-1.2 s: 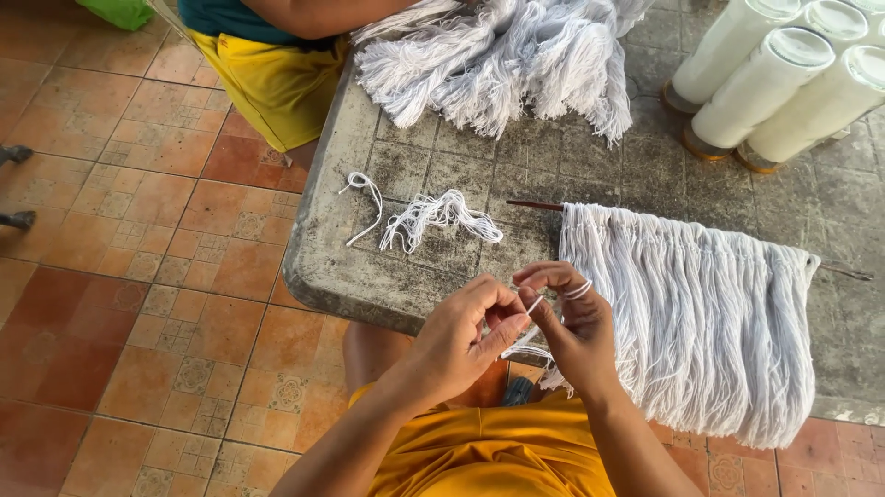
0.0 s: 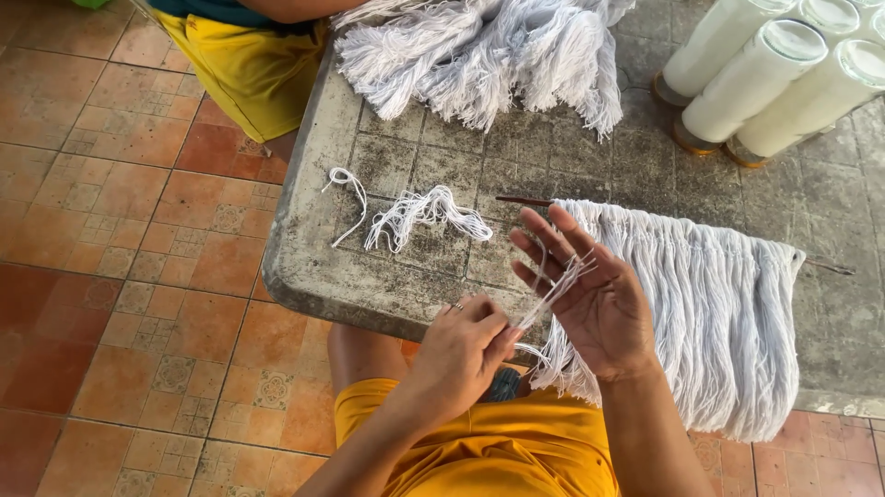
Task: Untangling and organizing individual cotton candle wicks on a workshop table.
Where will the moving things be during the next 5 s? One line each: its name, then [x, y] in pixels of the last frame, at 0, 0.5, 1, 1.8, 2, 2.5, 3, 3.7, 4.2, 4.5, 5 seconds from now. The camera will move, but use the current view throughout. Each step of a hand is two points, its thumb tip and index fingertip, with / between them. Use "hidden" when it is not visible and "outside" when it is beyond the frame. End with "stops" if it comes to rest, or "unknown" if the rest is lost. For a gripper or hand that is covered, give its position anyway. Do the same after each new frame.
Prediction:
looped bunch of white cotton wicks: [556, 290] [526, 279] [516, 288] [512, 285] [516, 270] [531, 274] outside [583, 269] [557, 260] [557, 271] [552, 281]
small tangle of white wicks: [426, 214] [416, 213] [400, 211] [402, 219] [398, 220] [414, 223] [403, 208] [379, 210] stops
single white cotton wick: hidden hidden hidden hidden [480, 216] [491, 223] [650, 284] [511, 322] [499, 308] [503, 326] [509, 332]
left hand: [517, 336]/[502, 348] [457, 227]/[462, 219] [457, 221]/[464, 209] [470, 222]/[472, 211] [462, 217]/[462, 214] [462, 226]/[465, 210] [407, 206]/[409, 183] [510, 301]/[525, 312] [490, 268]/[500, 290] [503, 290]/[508, 309] [506, 308]/[503, 327]
right hand: [599, 251]/[549, 213] [514, 209]/[505, 224] [479, 210]/[484, 211] [483, 222]/[483, 212] [501, 223]/[501, 206] [517, 235]/[510, 235] [797, 280]/[780, 276] [528, 291]/[515, 273] [519, 300]/[516, 284] [513, 306]/[511, 289] [508, 319]/[503, 309]

